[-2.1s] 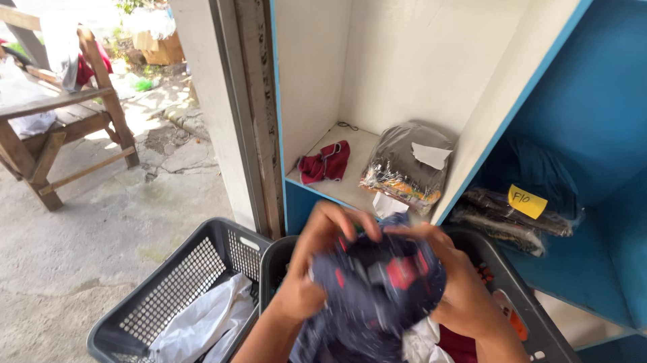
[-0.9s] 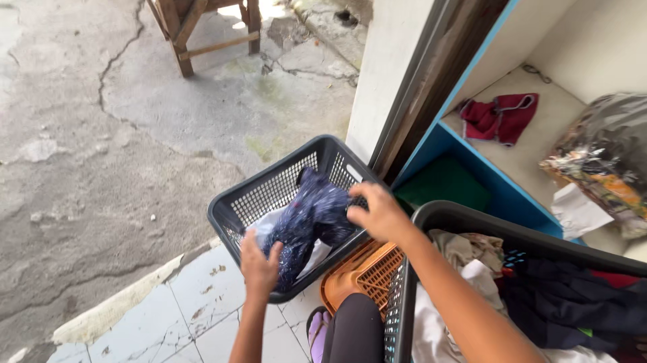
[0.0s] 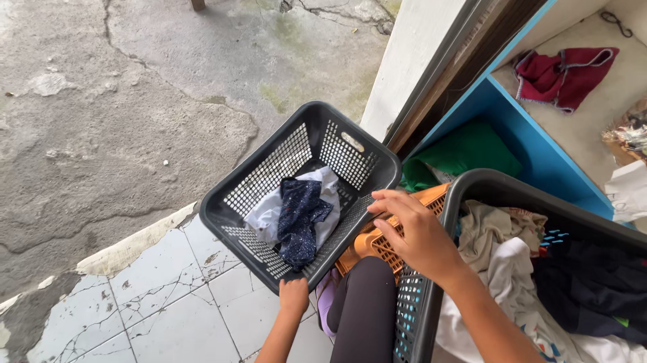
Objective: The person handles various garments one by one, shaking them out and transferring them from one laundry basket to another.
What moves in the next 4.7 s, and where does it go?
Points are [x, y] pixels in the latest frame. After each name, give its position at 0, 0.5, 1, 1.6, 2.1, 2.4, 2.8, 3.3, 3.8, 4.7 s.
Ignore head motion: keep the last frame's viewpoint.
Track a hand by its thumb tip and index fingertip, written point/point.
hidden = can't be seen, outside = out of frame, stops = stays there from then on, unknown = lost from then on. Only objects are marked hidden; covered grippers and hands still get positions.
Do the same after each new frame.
smaller dark gray laundry basket: [300, 197] [602, 357] stops
white garment with small orange logo: [503, 277] [503, 277] [485, 279] outside outside outside outside outside outside outside
left hand: [303, 289]/[304, 285] [385, 273]/[392, 233] [462, 236]/[485, 199] outside outside outside outside outside outside outside
right hand: [376, 221]/[373, 210] [455, 314]/[463, 281] outside/[510, 351] outside outside outside outside outside outside outside

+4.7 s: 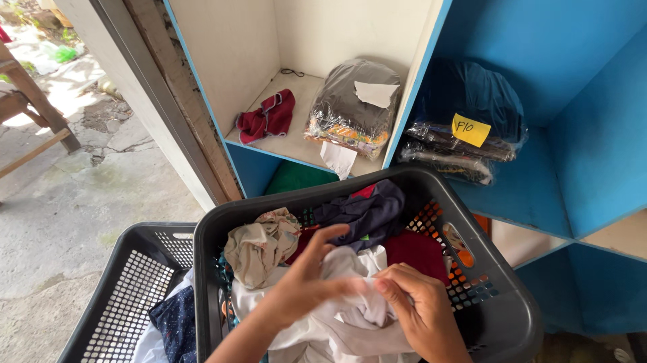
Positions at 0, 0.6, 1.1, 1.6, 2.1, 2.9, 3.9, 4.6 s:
white garment with small orange logo: [359, 292] [382, 292] [405, 289] [338, 265] [326, 280] [384, 304] [349, 276] [393, 271]
left hand: [356, 274]/[348, 231] [353, 285]/[338, 279] [344, 293]/[346, 282] [319, 280]/[328, 249] [310, 264]/[321, 241] [349, 290]/[334, 252] [284, 253]/[293, 239] [360, 251]/[364, 238]
right hand: [378, 282]/[379, 284] [423, 263]/[403, 271] [488, 254]/[467, 253] [359, 304]/[370, 272] [355, 309]/[366, 282] [410, 285]/[410, 275] [444, 252]/[446, 250] [468, 212]/[447, 215]

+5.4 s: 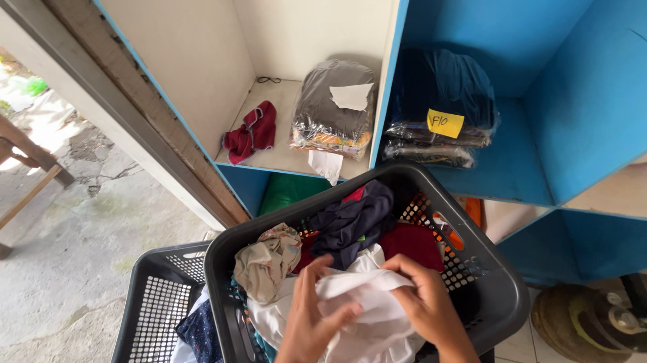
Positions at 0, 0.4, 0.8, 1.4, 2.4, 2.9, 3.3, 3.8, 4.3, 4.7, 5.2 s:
white garment with small orange logo: [364, 308] [380, 310] [337, 323] [363, 313] [333, 320] [367, 298] [363, 295] [327, 280] [333, 305] [357, 297] [363, 304]
left hand: [355, 296]/[327, 257] [329, 305]/[336, 289] [314, 293]/[324, 275] [356, 308]/[341, 277] [295, 290]/[305, 280] [354, 312]/[343, 292] [325, 300]/[327, 298] [289, 296]/[297, 282] [326, 300]/[324, 287] [331, 321]/[317, 296] [350, 311]/[340, 296]
right hand: [385, 283]/[381, 281] [413, 283]/[412, 270] [351, 325]/[350, 277] [367, 291]/[376, 282] [365, 299]/[352, 288] [400, 272]/[387, 258] [404, 255]/[408, 245] [376, 289]/[386, 284] [345, 302]/[351, 294] [410, 266]/[403, 269] [388, 275]/[379, 284]

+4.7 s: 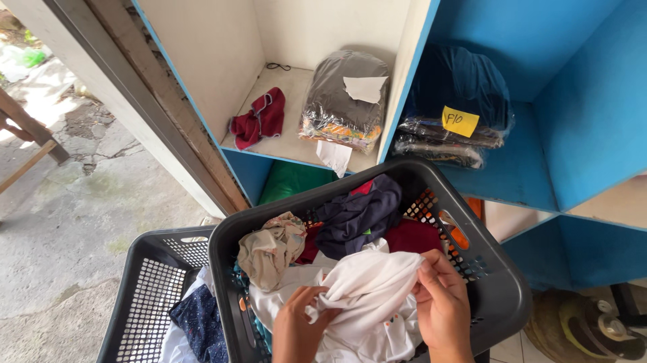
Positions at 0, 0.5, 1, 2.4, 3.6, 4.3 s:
white garment with small orange logo: [369, 290] [374, 298] [336, 292] [361, 293] [355, 289] [361, 274]
left hand: [340, 312]/[327, 287] [359, 304]/[350, 288] [307, 280]/[323, 268] [285, 286]/[275, 274] [349, 303]/[338, 274] [319, 299]/[313, 278]
right hand: [425, 263]/[418, 265] [402, 271]/[392, 279] [353, 319]/[357, 295] [453, 259]/[437, 263] [368, 298]/[372, 294] [425, 241]/[445, 233]

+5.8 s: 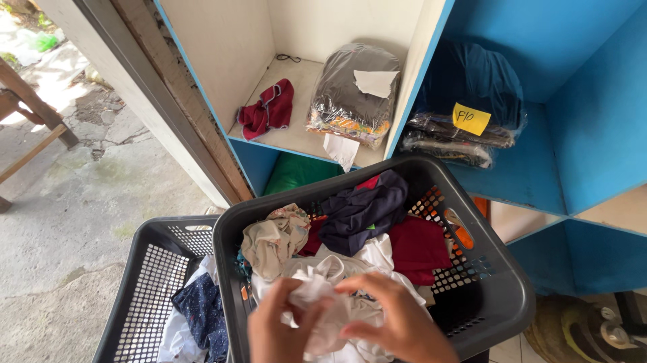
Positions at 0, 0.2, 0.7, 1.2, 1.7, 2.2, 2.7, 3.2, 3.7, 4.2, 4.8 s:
white garment with small orange logo: [323, 308] [325, 302] [339, 304] [346, 289] [335, 311] [377, 304] [370, 293] [343, 284] [347, 284] [348, 291] [366, 276]
left hand: [321, 302]/[304, 289] [334, 300]/[319, 285] [317, 301]/[310, 288] [279, 296]/[281, 276] [308, 303]/[312, 270] [372, 314]/[338, 282] [347, 303]/[340, 266] [315, 272]/[324, 256] [325, 277]/[339, 263] [318, 269]/[335, 258] [326, 272]/[304, 239]
right hand: [343, 327]/[344, 291] [337, 313]/[342, 290] [359, 294]/[363, 283] [432, 267]/[425, 263] [344, 303]/[345, 290] [413, 269]/[395, 272] [434, 259]/[438, 242] [391, 284]/[398, 274] [364, 297]/[371, 293] [365, 298]/[377, 266] [434, 260]/[410, 249]

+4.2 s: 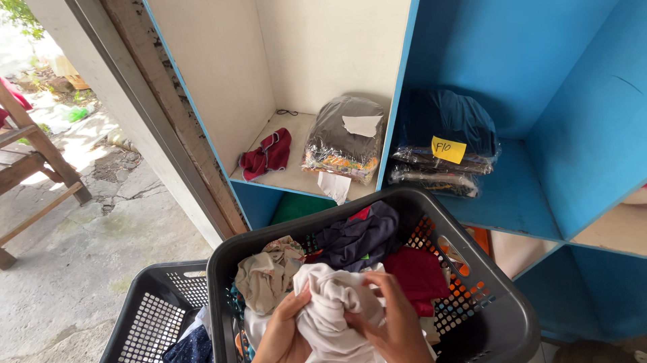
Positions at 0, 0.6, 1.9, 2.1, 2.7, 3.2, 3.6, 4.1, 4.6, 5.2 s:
white garment with small orange logo: [336, 308] [354, 293] [327, 311] [338, 301] [366, 298] [378, 309] [364, 318] [365, 313] [347, 313] [328, 313]
left hand: [306, 286]/[323, 276] [315, 292]/[294, 261] [314, 289]/[329, 276] [352, 339]/[324, 269] [310, 285]/[321, 288] [368, 322]/[354, 282] [338, 303]/[338, 287] [355, 326]/[352, 273] [302, 292]/[313, 272] [322, 291]/[330, 274]
right hand: [352, 313]/[363, 280] [419, 273]/[396, 264] [350, 325]/[357, 305] [360, 303]/[368, 298] [436, 269]/[427, 274] [402, 280]/[395, 286] [385, 306]/[391, 263] [372, 314]/[368, 289] [382, 289]/[385, 267] [361, 314]/[359, 292]

